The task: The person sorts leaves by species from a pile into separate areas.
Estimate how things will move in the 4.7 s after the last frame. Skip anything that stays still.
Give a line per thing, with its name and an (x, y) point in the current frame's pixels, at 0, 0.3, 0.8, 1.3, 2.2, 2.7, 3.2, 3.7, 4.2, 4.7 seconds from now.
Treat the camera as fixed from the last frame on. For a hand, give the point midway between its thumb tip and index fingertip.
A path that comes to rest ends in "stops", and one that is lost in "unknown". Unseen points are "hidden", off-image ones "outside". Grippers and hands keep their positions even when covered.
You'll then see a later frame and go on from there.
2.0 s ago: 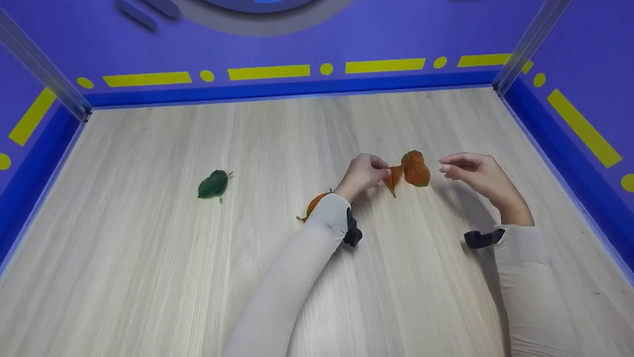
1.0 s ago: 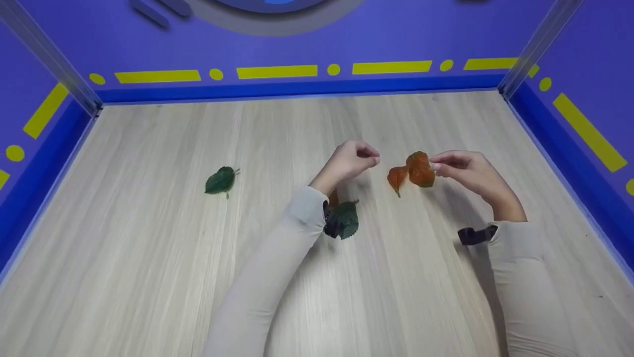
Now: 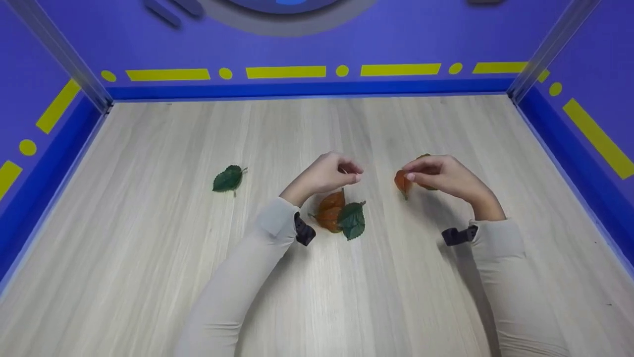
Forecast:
orange leaf with green tip: (332, 204) (332, 204) (332, 204) (332, 204) (332, 204) (332, 203) (334, 195) (336, 185) (347, 176) (364, 169)
left hand: (363, 180) (356, 186) (340, 195) (329, 201) (325, 206) (327, 205) (330, 206) (332, 207) (342, 210) (349, 209)
right hand: (409, 178) (398, 179) (377, 181) (355, 186) (338, 197) (340, 199) (343, 191) (348, 184) (358, 180) (378, 175)

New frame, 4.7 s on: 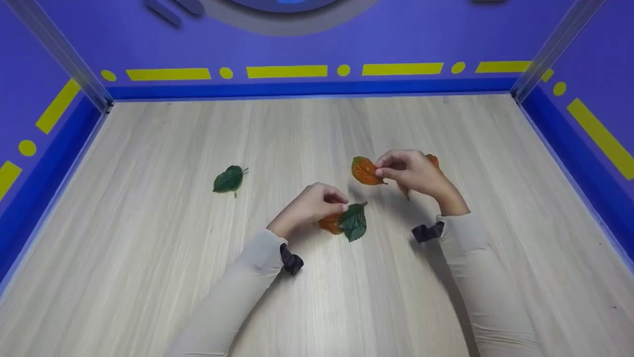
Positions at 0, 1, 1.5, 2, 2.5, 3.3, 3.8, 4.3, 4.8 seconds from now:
orange leaf with green tip: (367, 171) (404, 170) (415, 169) (425, 169) stops
green serrated leaf: (353, 218) (353, 218) (353, 218) (354, 216) (355, 210) (337, 202) (330, 198) (323, 194) (311, 189)
left hand: (350, 210) (355, 211) (354, 212) (354, 212) (354, 205) (337, 197) (330, 193) (322, 190) (309, 185)
right hand: (380, 176) (418, 176) (429, 176) (437, 175) (442, 175) (445, 173) stops

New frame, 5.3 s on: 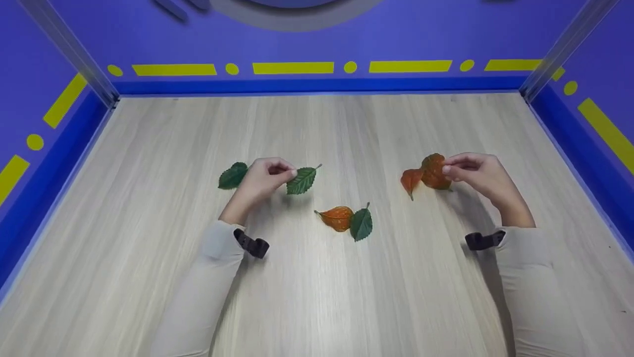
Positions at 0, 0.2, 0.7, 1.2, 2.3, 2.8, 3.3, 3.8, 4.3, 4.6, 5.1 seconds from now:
green serrated leaf: (302, 180) (296, 179) (276, 170) (262, 168) (239, 174) (237, 177) stops
left hand: (299, 178) (294, 176) (273, 168) (259, 165) (236, 172) (233, 174) stops
right hand: (446, 171) (439, 173) (421, 178) (402, 183) (357, 201) (345, 210) (343, 213) (341, 211) (343, 209) stops

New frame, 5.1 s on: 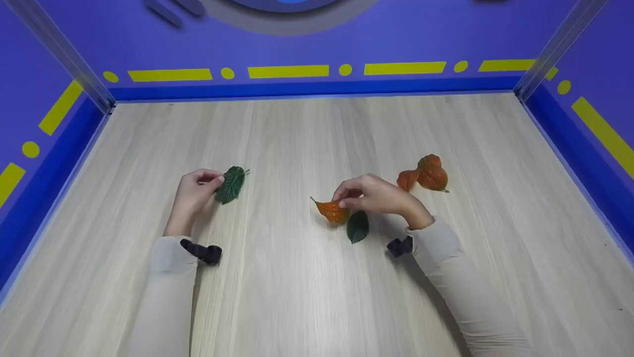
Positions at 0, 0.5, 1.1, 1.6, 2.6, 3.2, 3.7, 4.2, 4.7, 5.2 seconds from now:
orange pointed leaf: (333, 211) (339, 204) (360, 193) (384, 185) (417, 177) (433, 175) stops
left hand: (227, 182) (231, 179) (249, 178) (302, 193) (350, 217) (357, 220) (357, 222) (355, 223) (352, 223) (346, 217)
right hand: (341, 209) (348, 203) (369, 191) (393, 184) (427, 174) (441, 173) (442, 176) (443, 180) stops

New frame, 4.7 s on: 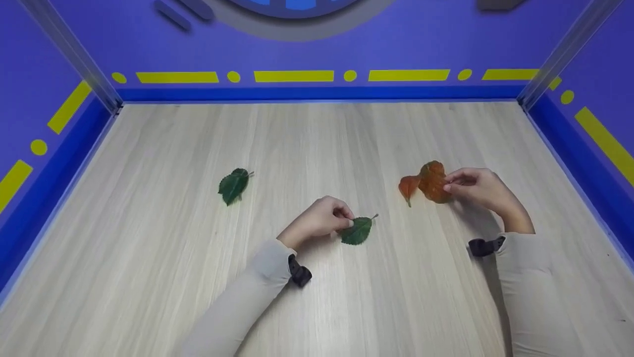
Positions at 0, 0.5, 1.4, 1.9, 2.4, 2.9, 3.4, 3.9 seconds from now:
dark green oval leaf: (357, 230) (351, 225) (306, 194) (286, 186) (270, 180) (252, 179) (242, 183) (234, 189)
left hand: (354, 227) (348, 221) (303, 194) (284, 185) (267, 178) (249, 178) (238, 182) (230, 189)
right hand: (447, 188) (449, 189) (449, 190) (448, 186) (439, 185) (425, 190) (413, 194) (403, 196)

